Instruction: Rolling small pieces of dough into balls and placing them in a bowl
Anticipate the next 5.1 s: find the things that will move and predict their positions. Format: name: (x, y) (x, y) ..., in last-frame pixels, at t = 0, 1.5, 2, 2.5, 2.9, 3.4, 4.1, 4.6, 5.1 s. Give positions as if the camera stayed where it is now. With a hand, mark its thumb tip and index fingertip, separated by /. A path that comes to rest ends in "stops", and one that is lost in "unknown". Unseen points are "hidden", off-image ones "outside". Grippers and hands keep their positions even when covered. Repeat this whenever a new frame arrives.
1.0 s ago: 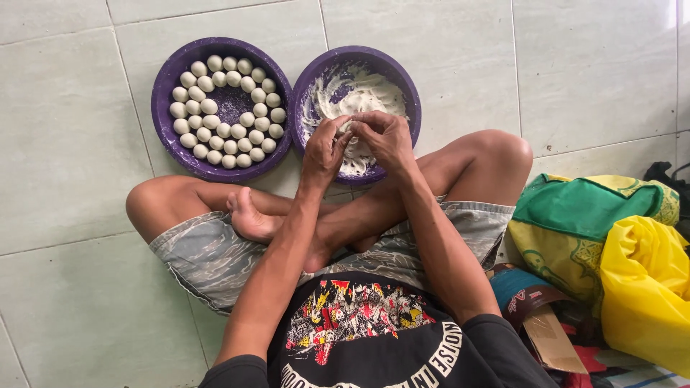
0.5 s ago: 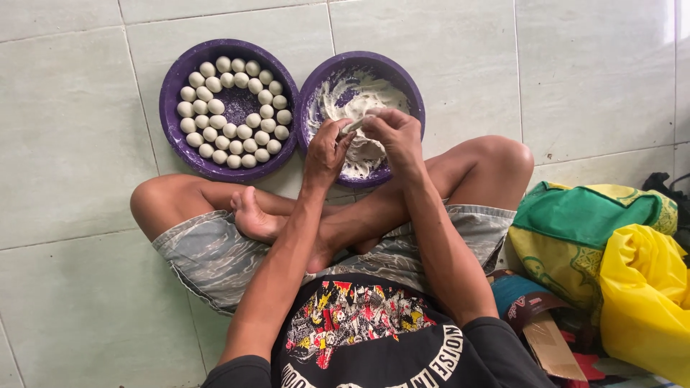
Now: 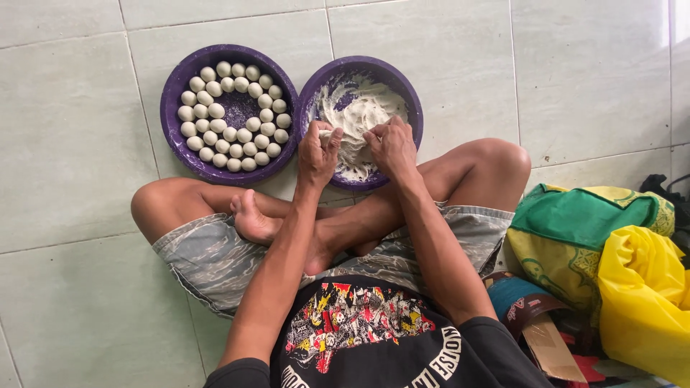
small piece of white dough: (326, 136) hidden (357, 170) (352, 173) (348, 176) (342, 180) (351, 182) hidden hidden
left hand: (341, 133)/(335, 130) (331, 120)/(321, 74) (346, 161)/(340, 111) (312, 143)/(318, 82) (319, 147)/(311, 87) (304, 155)/(307, 91) (342, 178)/(340, 122) (321, 157)/(317, 97) (330, 156)/(326, 105)
right hand: (367, 134)/(369, 138) (355, 134)/(345, 110) (374, 106)/(358, 75) (380, 115)/(363, 75) (354, 159)/(341, 126) (381, 129)/(351, 89) (379, 133)/(357, 85) (357, 145)/(342, 117) (373, 138)/(345, 95)

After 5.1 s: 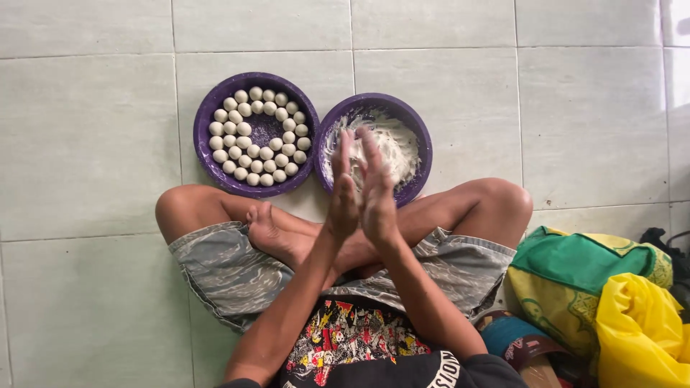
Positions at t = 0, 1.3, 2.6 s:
left hand: (345, 178)/(346, 133) (330, 171)/(331, 126) (310, 161)/(306, 114)
right hand: (386, 165)/(364, 126) (381, 159)/(355, 125) (353, 157)/(333, 139)

